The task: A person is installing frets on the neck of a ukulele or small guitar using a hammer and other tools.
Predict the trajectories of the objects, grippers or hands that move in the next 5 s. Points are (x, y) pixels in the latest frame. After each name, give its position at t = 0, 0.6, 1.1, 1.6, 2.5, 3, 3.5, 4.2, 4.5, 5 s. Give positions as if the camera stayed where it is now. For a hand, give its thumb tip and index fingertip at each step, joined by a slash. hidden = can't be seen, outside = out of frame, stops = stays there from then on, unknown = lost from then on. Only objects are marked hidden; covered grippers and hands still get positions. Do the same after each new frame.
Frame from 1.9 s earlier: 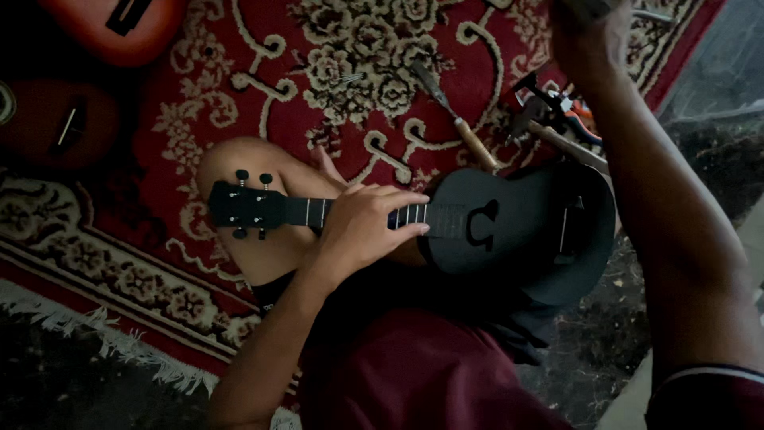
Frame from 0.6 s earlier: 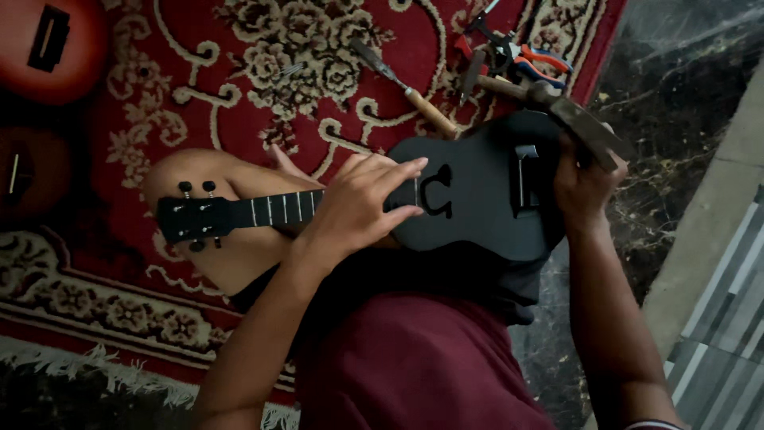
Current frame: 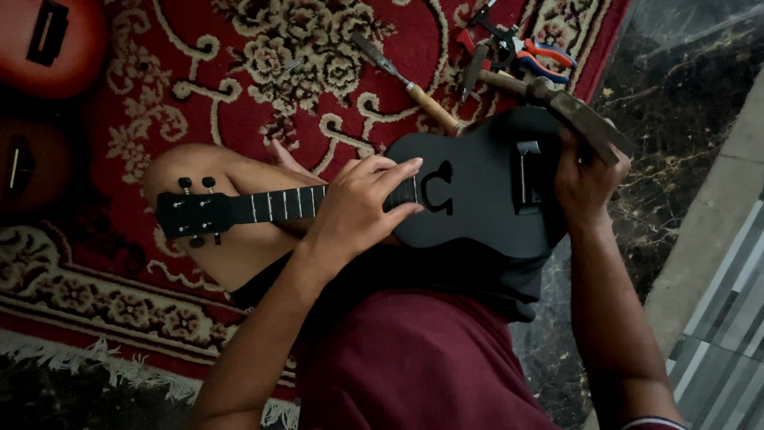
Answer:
claw hammer with orange and black handle: (585, 146) (489, 170) (457, 177) stops
right hand: (571, 130)/(568, 134) (445, 176)/(477, 173) (419, 189)/(444, 176) (417, 192)/(442, 171) (424, 187)/(444, 172) (423, 186)/(445, 172) (420, 187)/(443, 173) stops

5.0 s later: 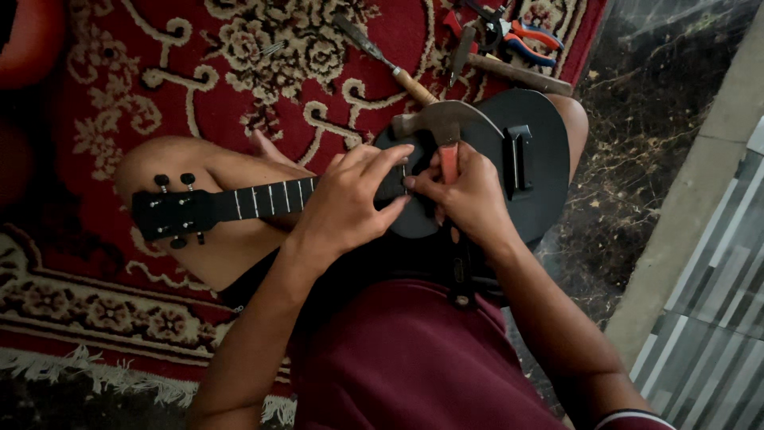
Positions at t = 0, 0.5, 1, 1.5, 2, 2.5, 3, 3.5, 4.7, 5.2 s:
claw hammer with orange and black handle: (449, 170) (449, 170) (449, 168) (448, 169) (485, 168) (487, 167) (464, 142) (452, 147) (480, 179) (462, 186)
left hand: (401, 200)/(412, 147) (407, 197)/(413, 142) (405, 200)/(409, 146) (406, 195)/(402, 145) (410, 196)/(397, 144) (412, 196)/(400, 147) (410, 197)/(399, 147) (407, 202)/(405, 156) (409, 192)/(389, 136) (409, 194)/(391, 142)
right hand: (410, 180)/(434, 169) (410, 182)/(433, 170) (413, 179)/(434, 167) (410, 181)/(432, 167) (464, 159)/(470, 192) (455, 167)/(472, 189) (404, 173)/(441, 157) (409, 174)/(437, 152) (451, 173)/(470, 197) (429, 182)/(454, 197)

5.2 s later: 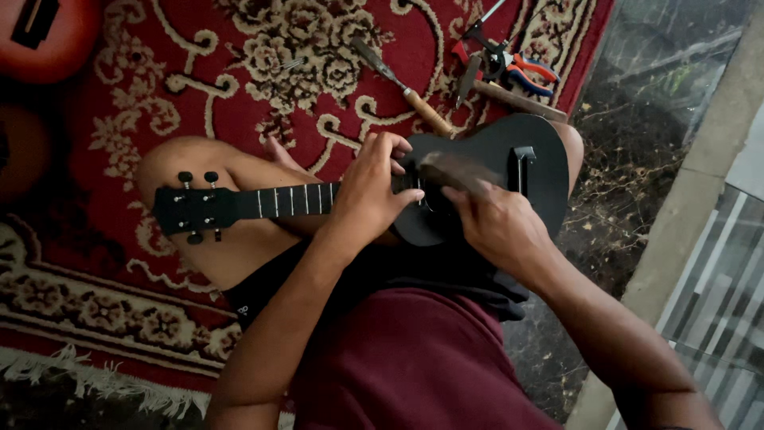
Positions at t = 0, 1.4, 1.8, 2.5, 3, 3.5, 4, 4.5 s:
claw hammer with orange and black handle: (472, 193) (474, 196) (487, 198) (471, 218) (468, 219) (470, 221) (469, 217) (610, 182)
left hand: (420, 201)/(406, 151) (422, 204)/(413, 163) (423, 199)/(421, 174) (418, 182)/(418, 174) (416, 183)/(417, 175) (418, 184)/(420, 175) (418, 181)/(421, 172) (423, 201)/(423, 173)
right hand: (441, 188)/(463, 205) (437, 197)/(466, 212) (457, 194)/(474, 208) (439, 219)/(461, 228) (438, 225)/(459, 234) (444, 227)/(461, 227) (443, 225)/(455, 226) (581, 178)/(582, 205)

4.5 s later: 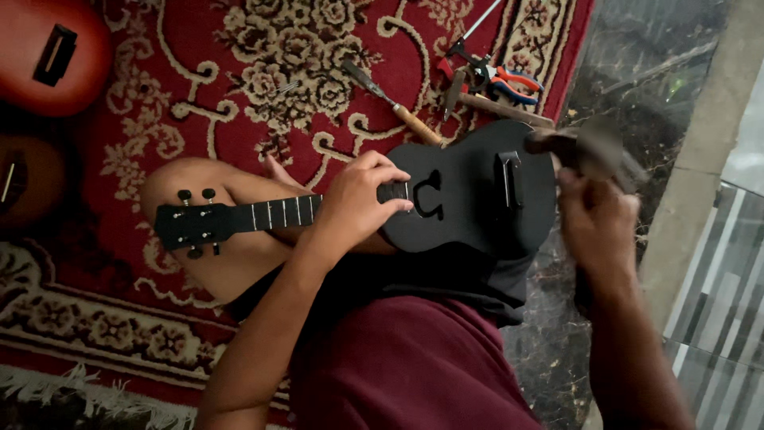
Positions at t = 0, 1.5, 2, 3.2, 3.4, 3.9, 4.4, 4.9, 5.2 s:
black ukulele: (393, 199) (394, 189) (387, 189) (383, 183) (390, 183) (401, 190) stops
claw hammer with orange and black handle: (590, 179) (569, 131) stops
metal fret wire: hidden hidden hidden hidden (409, 150) (413, 177) (414, 187) (406, 189) (406, 191)
left hand: (411, 205)/(409, 179) (414, 203)/(406, 168) (411, 189)/(392, 173) (389, 167)/(385, 139) (412, 163)/(401, 139) (416, 180)/(405, 153) (400, 174)/(391, 153) (405, 195)/(389, 165) (409, 197)/(392, 170)
right hand: (560, 176)/(565, 203) (524, 91)/(548, 86) (303, 91)/(310, 88) (405, 133)/(399, 104) (404, 178)/(402, 143) (415, 199)/(412, 161) (416, 201)/(421, 160) (402, 211)/(407, 172) (404, 218)/(406, 174)

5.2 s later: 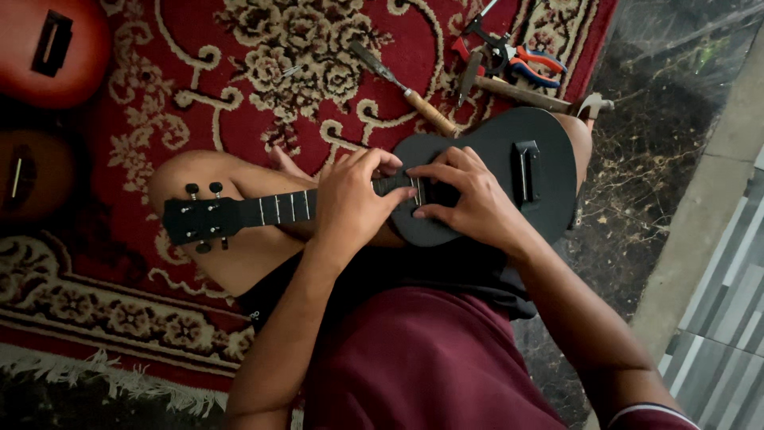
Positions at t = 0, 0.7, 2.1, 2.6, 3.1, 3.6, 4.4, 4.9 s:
metal fret wire: (413, 191) (411, 191) (410, 191) (410, 191) (382, 193) stops
left hand: (416, 196)/(398, 168) (411, 194)/(399, 168) (414, 197)/(397, 169) (410, 186)/(396, 168) (368, 164)/(369, 152) (386, 198)/(376, 168) stops
right hand: (411, 219)/(413, 173) (411, 213)/(411, 176) (411, 211)/(412, 179) (409, 211)/(411, 176) (381, 212)/(384, 177) (380, 216)/(384, 180) (377, 213)/(380, 181) (376, 211)/(379, 183)

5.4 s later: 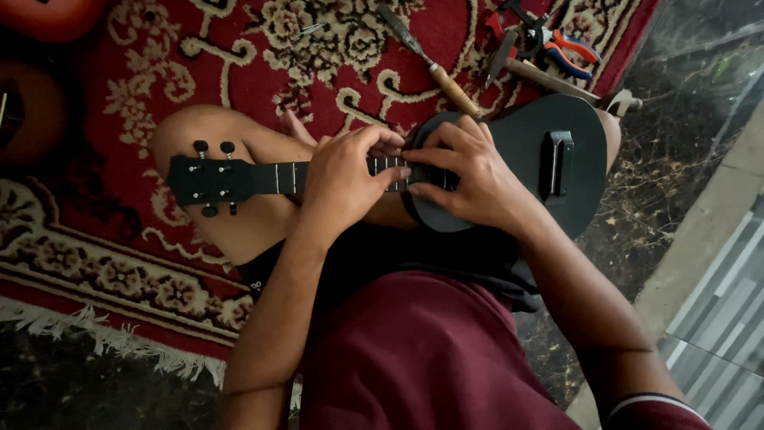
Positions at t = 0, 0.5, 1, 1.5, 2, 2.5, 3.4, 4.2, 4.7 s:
claw hammer with orange and black handle: (620, 110) (620, 110) (620, 110) (620, 110) (620, 110) (620, 110) (622, 112) (513, 166) (477, 184)
right hand: (407, 190)/(406, 159) (405, 193)/(407, 162) (403, 198)/(407, 162) (403, 191)/(407, 162) (411, 166)/(413, 156) (404, 166)/(410, 157) (632, 111)/(635, 126) (533, 185)/(536, 198) (473, 206)/(494, 210)

